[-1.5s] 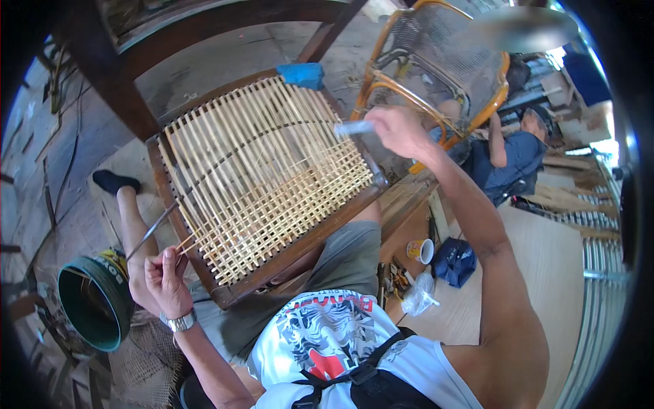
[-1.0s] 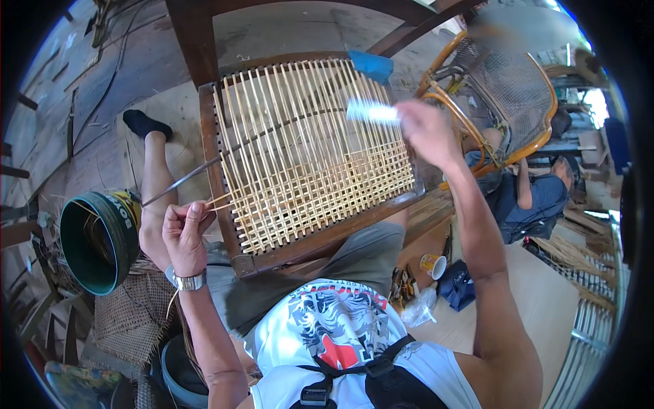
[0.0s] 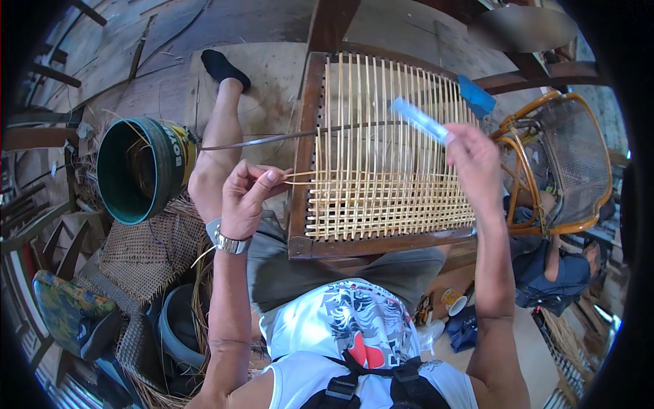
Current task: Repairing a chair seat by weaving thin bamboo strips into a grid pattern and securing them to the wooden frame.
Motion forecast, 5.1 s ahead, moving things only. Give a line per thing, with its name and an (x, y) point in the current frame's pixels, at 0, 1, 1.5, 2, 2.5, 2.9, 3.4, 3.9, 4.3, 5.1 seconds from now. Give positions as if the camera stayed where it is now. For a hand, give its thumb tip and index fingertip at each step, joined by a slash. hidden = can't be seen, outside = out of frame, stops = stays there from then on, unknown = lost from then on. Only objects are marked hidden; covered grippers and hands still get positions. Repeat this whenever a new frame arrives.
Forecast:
flat metal knife blade: (422, 121) (396, 145) (440, 170) (469, 161) (489, 174) (497, 169) (468, 176) (447, 168) (450, 144) (445, 171)
woven bamboo strip with long end: (299, 174) (297, 174) (290, 171) (288, 171) (289, 169) (286, 169) (276, 173) (276, 173) (274, 172) (272, 169)
woven bamboo strip with short end: (298, 183) (299, 182) (294, 181) (294, 181) (294, 179) (291, 178) (281, 182) (281, 182) (288, 182) (271, 178)
left hand: (269, 173)/(267, 178) (263, 173)/(262, 179) (257, 169)/(255, 174) (256, 168)/(255, 171) (254, 167)/(255, 169) (251, 165)/(252, 167) (134, 198)/(114, 191) (268, 202)/(266, 187) (272, 188)/(266, 181) (252, 201)/(255, 198)
right hand: (451, 140)/(440, 131) (429, 148)/(417, 144) (466, 156)/(458, 150) (482, 161)/(474, 155) (506, 165)/(501, 161) (511, 173)/(506, 168) (483, 177)/(477, 172) (473, 165)/(467, 162) (462, 158)/(454, 152) (470, 168)/(465, 166)

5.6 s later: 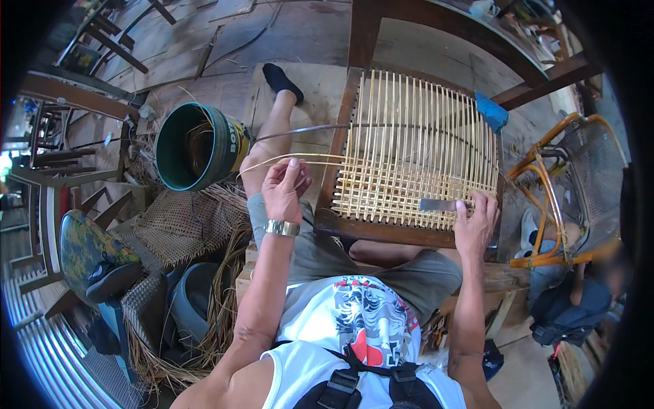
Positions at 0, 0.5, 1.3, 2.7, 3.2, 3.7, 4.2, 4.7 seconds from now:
woven bamboo strip with long end: (301, 155) (296, 157) (283, 160) stops
woven bamboo strip with short end: (322, 164) (314, 154) (347, 163) (333, 159) (347, 150) (349, 167) hidden hidden
left hand: (293, 160)/(294, 160) (274, 155)/(280, 153) (333, 158)/(345, 154) (315, 146)/(334, 149) (328, 155)/(349, 158) (333, 167)/(346, 163) (339, 169)/(351, 157) (322, 170)/(335, 157)
right hand: (463, 199)/(469, 190) (339, 150)/(336, 149) (363, 155)/(368, 159) (341, 140)/(342, 142) (358, 150)/(367, 151) (364, 164)/(370, 166) (350, 162)/(356, 166) (342, 165)/(346, 162)

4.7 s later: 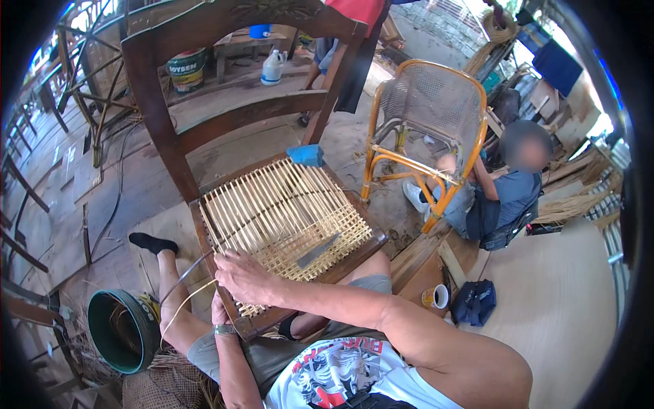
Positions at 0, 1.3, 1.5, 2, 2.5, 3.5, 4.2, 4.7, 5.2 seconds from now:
left hand: (219, 292)/(224, 277) (220, 288)/(227, 279) (217, 283)/(226, 281) (234, 280)/(235, 282) (197, 288)/(207, 289) (203, 302)/(208, 301) (219, 273)/(228, 272) outside/(207, 407) (210, 367)/(216, 367)
right hand: (223, 279)/(226, 275) (225, 284)/(226, 280) (227, 275)/(228, 274) (255, 275)/(251, 262) (305, 315)/(305, 310) (361, 313)/(361, 312) (310, 313)/(309, 308) (380, 372)/(349, 373) (415, 390)/outside

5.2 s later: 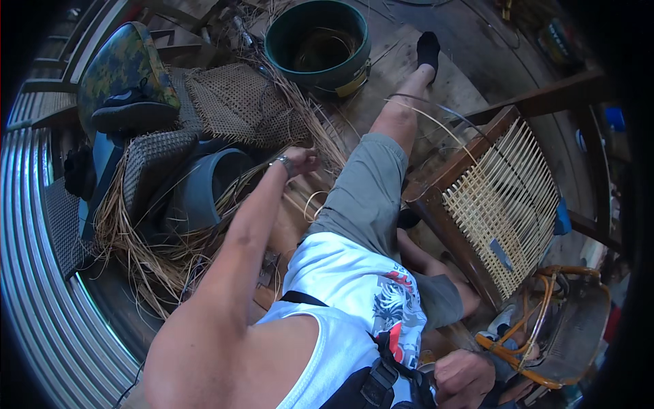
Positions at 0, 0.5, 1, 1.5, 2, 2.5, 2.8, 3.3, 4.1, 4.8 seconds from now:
bundle of bamboo strips: (315, 128) (318, 126) (251, 132) (304, 135) (321, 132) (324, 134) (323, 137) (313, 139) (307, 143) (308, 143)
left hand: (314, 149)/(316, 155) (354, 154)/(353, 157) (260, 106)/(272, 113) (291, 113)/(299, 126) (311, 108)/(313, 120) (307, 111)/(312, 123) (307, 112)/(316, 122) (300, 116)/(315, 129) (292, 123)/(310, 133) (293, 124)/(312, 133)
right hand: outside/(426, 387) (448, 348)/(433, 295) (422, 232)/(417, 219) (387, 204)/(391, 195) (380, 200)/(386, 193) (369, 220)/(367, 213) (368, 219)/(364, 218) (362, 186)/(361, 187) (324, 197)/(320, 189) (347, 178)/(342, 183)

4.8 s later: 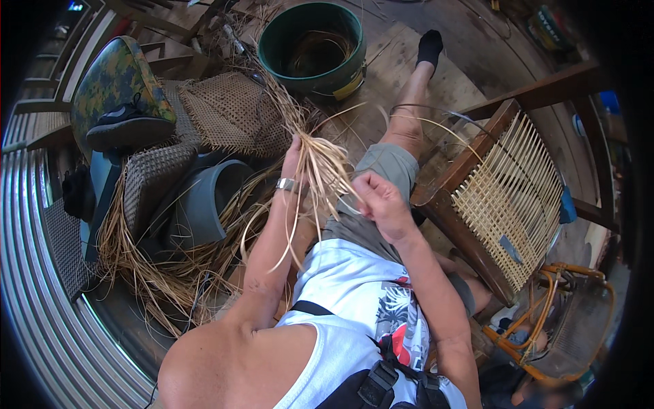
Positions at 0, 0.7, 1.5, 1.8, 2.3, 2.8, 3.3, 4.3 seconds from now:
bundle of bamboo strips: (315, 151) (325, 147) (303, 147) (306, 149) (306, 154) (246, 150) (238, 159) (287, 192)
loose bamboo strip: hidden hidden hidden (324, 174) (332, 179) (429, 232) (403, 205) (322, 135)
left hand: (295, 131)/(315, 140) (311, 151)/(331, 149) (298, 155)/(324, 155) (276, 181)/(305, 178) (275, 139)/(307, 135) (229, 122)/(237, 133) (235, 131)/(244, 133) (287, 176)/(288, 168)
right hand: (355, 184)/(351, 190) (420, 163)/(404, 164) (320, 188)/(313, 181) (330, 178)/(319, 177) (330, 189)/(329, 193) (554, 304)/(550, 305) (586, 246)/(587, 241) (337, 167)/(338, 163)

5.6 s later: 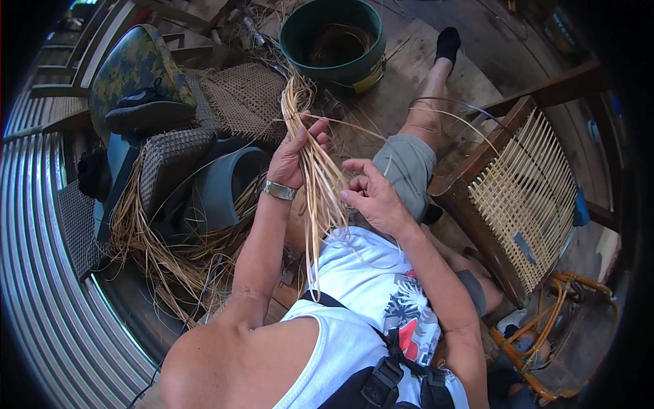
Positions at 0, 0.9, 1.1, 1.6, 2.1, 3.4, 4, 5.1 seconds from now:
bundle of bamboo strips: (312, 158) (309, 150) (307, 154) (285, 158) (303, 140) stops
long loose bamboo strip: hidden (343, 171) (348, 173) (458, 159) hidden (383, 144) (379, 160) hidden
left hand: (298, 127)/(305, 114) (313, 130)/(313, 124) (299, 126)/(302, 130) (268, 124)/(272, 129) (303, 157)/(287, 130) (232, 44)/(241, 43) (249, 37)/(249, 30) unknown
right hand: (344, 194)/(344, 169) (352, 178)/(355, 182) (363, 181)/(361, 190) (599, 299)/(600, 294) (571, 166)/(567, 149) (534, 277)/(529, 275) (496, 297)/(502, 281) (457, 230)/(452, 227)

